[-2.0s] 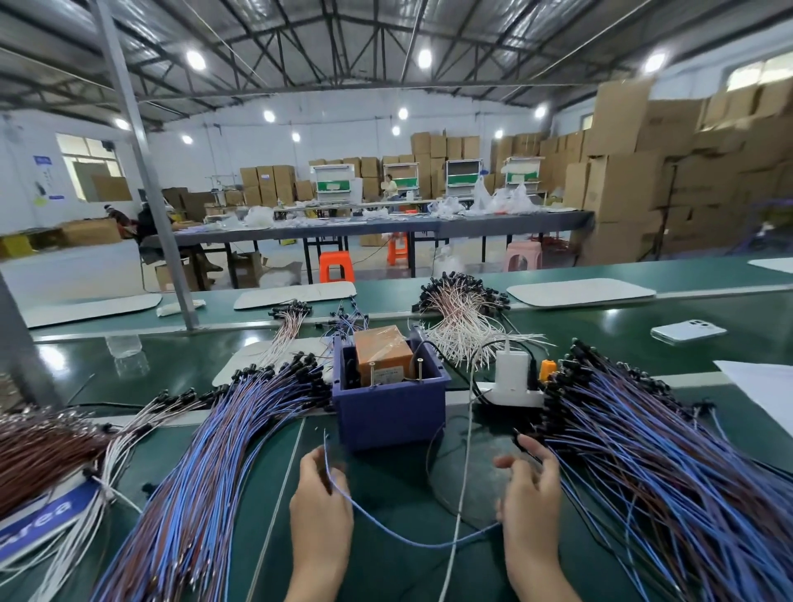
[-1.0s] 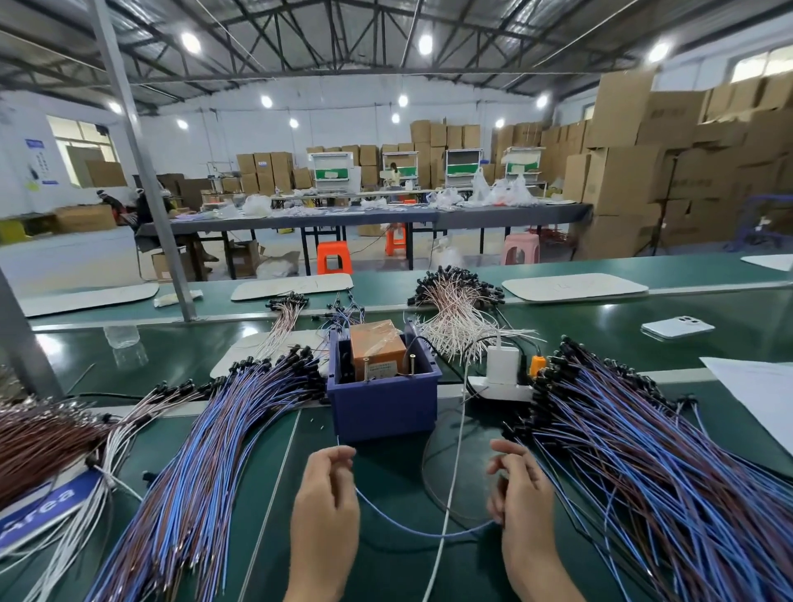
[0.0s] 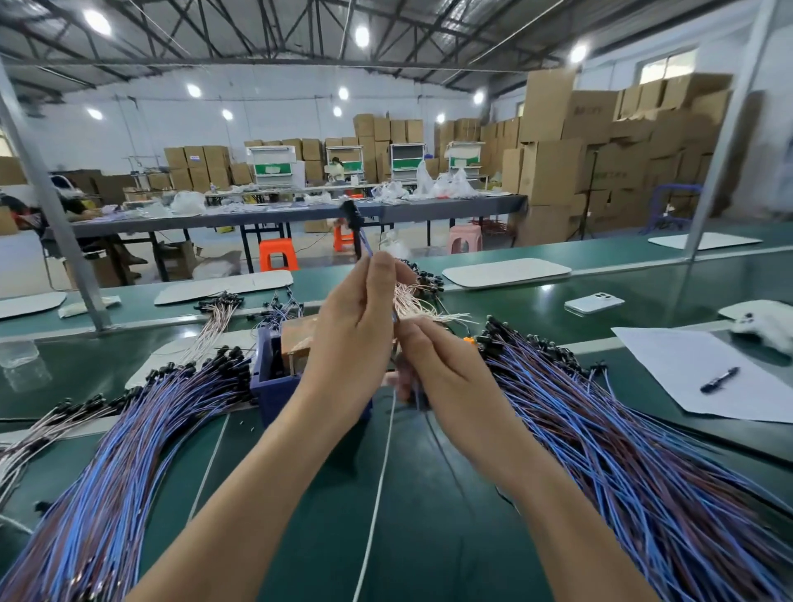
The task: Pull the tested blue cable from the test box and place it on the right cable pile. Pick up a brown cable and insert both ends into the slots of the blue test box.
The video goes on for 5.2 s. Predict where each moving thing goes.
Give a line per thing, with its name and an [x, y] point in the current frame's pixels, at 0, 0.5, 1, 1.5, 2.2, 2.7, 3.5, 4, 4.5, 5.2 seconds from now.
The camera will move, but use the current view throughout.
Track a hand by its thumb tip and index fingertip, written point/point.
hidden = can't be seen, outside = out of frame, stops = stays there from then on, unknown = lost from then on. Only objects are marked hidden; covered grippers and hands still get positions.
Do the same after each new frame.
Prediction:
blue and brown cable with black indicator lamp: [399, 329] [543, 379] hidden hidden hidden hidden hidden hidden hidden hidden
blue and brown cable with black indicator lamp: hidden hidden hidden hidden hidden [132, 415] [253, 525] [333, 432] [310, 431] [343, 500]
left hand: [380, 250]/[417, 279] [513, 340]/[515, 355] [390, 456]/[395, 455] [197, 450]/[199, 442] [206, 416]/[206, 407] [182, 354]/[179, 359] [364, 455]/[369, 442] [319, 430]/[319, 419] [261, 423]/[264, 402] [342, 453]/[353, 441]
right hand: [404, 323]/[377, 348] [561, 382]/[559, 368] [421, 411]/[407, 397] [314, 439]/[291, 443] [354, 418]/[335, 413] [351, 417]/[332, 411] [367, 391]/[343, 391] [399, 376]/[377, 394] [412, 397]/[399, 381] [331, 452]/[312, 404]

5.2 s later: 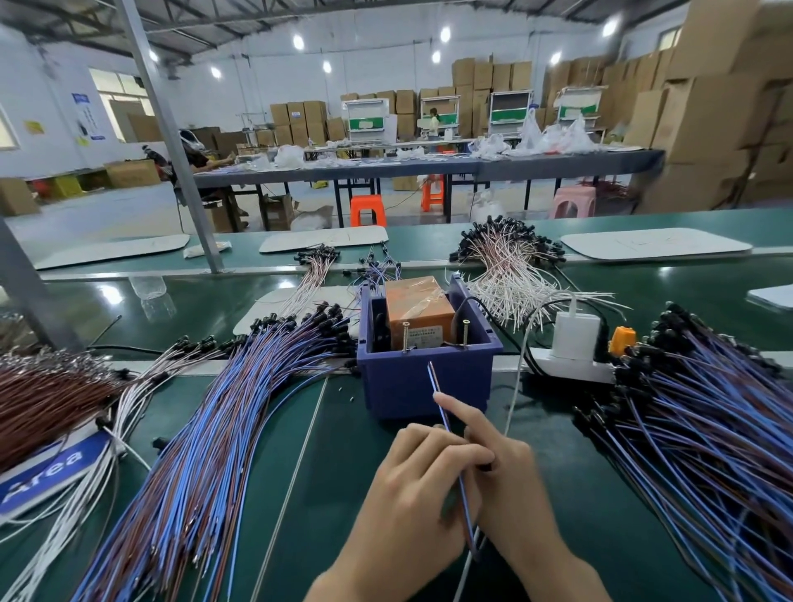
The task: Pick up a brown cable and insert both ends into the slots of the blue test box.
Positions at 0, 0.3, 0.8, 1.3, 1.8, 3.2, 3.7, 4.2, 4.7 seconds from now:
blue and brown cable with black indicator lamp: [470, 528] [465, 527] [452, 524] [440, 503] [432, 473] [434, 481] [432, 473] [404, 471] [402, 513]
left hand: [467, 463]/[485, 452] [467, 458]/[475, 434] [439, 433]/[429, 434] [376, 415]/[379, 372] [375, 378]/[384, 374] [395, 382]/[400, 388] [372, 380]/[381, 385] [354, 400]/[363, 402] [325, 442]/[330, 413]
right hand: [451, 455]/[432, 393] [447, 446]/[430, 399] [477, 412]/[466, 389] [509, 414]/[495, 407] [498, 385]/[490, 362] [497, 389]/[485, 378] [496, 388]/[488, 363] [490, 408]/[492, 356] [511, 379]/[504, 334]

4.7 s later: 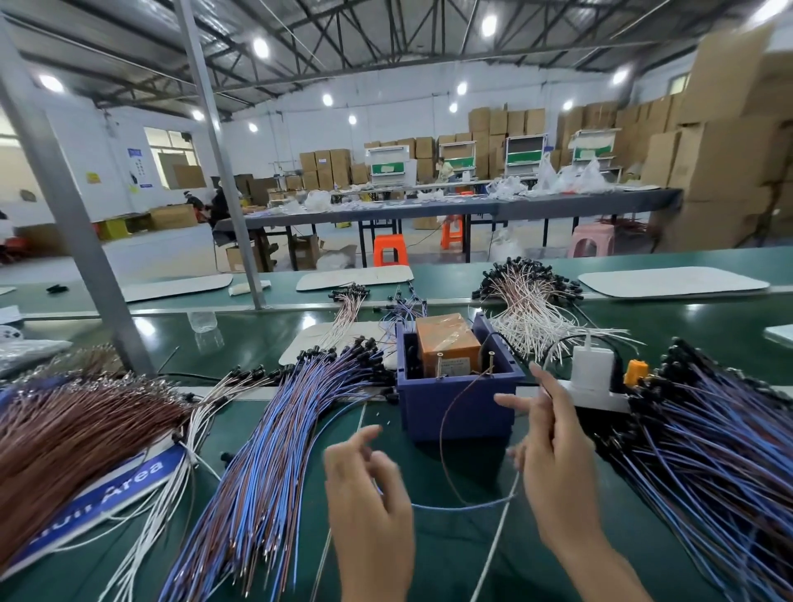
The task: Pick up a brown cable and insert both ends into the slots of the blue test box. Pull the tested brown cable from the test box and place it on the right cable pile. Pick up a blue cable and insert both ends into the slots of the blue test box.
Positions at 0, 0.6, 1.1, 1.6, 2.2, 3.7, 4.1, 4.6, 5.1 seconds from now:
blue and brown cable with black indicator lamp: [446, 508] [535, 376] [584, 381] outside hidden hidden hidden hidden hidden
blue and brown cable with black indicator lamp: hidden hidden hidden hidden hidden [423, 505] [541, 476] [462, 445] [512, 530]
left hand: [379, 449]/[384, 425] [517, 311]/[546, 314] [493, 330]/[523, 340] [713, 391]/[704, 388] [471, 453]/[474, 476] [443, 361]/[442, 360] [547, 483]/[546, 476] [412, 453]/[416, 442] [525, 451]/[532, 439]
right hand: [534, 398]/[526, 360] [535, 304]/[535, 235] [676, 418]/[640, 418] outside [516, 471]/[497, 452] [544, 404]/[504, 397] [571, 410]/[542, 410] [570, 428]/[565, 395] [546, 438]/[539, 398]

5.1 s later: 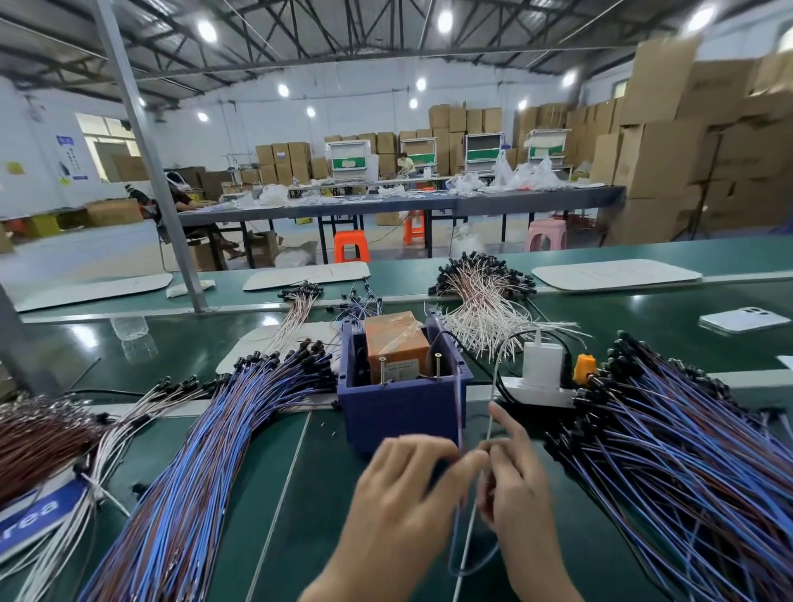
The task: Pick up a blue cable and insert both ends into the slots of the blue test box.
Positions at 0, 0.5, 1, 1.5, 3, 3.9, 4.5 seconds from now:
blue and brown cable with black indicator lamp: [455, 552] [467, 552] [454, 542] [450, 545] [435, 572] [423, 524] [421, 521]
left hand: [466, 465]/[475, 451] [478, 502]/[496, 485] [455, 486]/[466, 455] [422, 485]/[426, 429] [366, 448]/[370, 441] [370, 400]/[364, 406] [375, 401]/[369, 405]
right hand: [493, 444]/[484, 402] [456, 447]/[457, 389] [444, 452]/[434, 422] [428, 463]/[411, 436] [472, 443]/[451, 437] [450, 390]/[450, 396] [442, 387]/[445, 394]

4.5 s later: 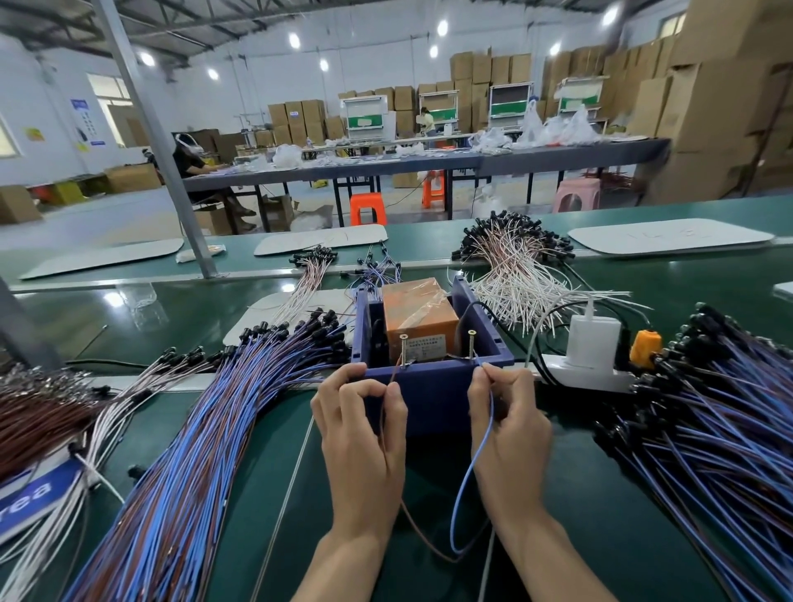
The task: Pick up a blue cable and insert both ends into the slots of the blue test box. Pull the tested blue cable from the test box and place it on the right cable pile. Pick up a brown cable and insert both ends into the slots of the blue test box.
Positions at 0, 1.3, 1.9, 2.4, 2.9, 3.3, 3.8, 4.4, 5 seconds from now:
blue and brown cable with black indicator lamp: [452, 536] [401, 554] [569, 411] [774, 260] outside hidden hidden hidden hidden
left hand: [395, 389]/[388, 391] [354, 427]/[348, 430] [549, 419]/[594, 450] [644, 156]/[677, 191] [730, 382]/[716, 396] [405, 470]/[392, 492] [280, 387]/[286, 372] [266, 306]/[262, 302] [495, 453]/[492, 453]
right hand: [477, 373]/[481, 381] [497, 425]/[493, 427] [547, 224]/[544, 198] outside outside [449, 454]/[430, 436] [435, 438]/[411, 439] [458, 424]/[437, 420] [535, 383]/[480, 372]

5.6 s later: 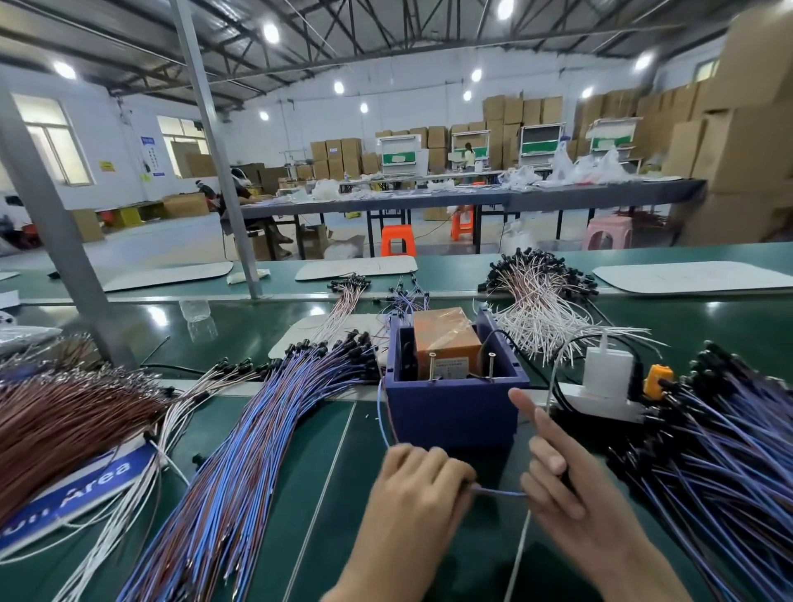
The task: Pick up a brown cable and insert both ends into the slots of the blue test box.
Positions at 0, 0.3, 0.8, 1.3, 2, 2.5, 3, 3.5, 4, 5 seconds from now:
blue and brown cable with black indicator lamp: [477, 489] [417, 451] [438, 546] [463, 544] [494, 537] [491, 537] [501, 516] [500, 511] [501, 508] [432, 530]
left hand: [477, 482]/[468, 480] [389, 366]/[379, 358] [447, 441]/[445, 421] [489, 469]/[493, 467] [452, 452]/[450, 411] [398, 433]/[408, 398] [422, 413]/[422, 410] [415, 411]/[419, 408] [416, 410]/[418, 408] [353, 510]/[316, 439]
right hand: [538, 413]/[504, 396] [526, 420]/[498, 395] [501, 411]/[458, 423] [461, 459]/[466, 406] [487, 433]/[478, 447] [507, 419]/[508, 409] [497, 396]/[496, 389] [499, 386]/[498, 384] [496, 387]/[501, 382] [515, 444]/[507, 396]

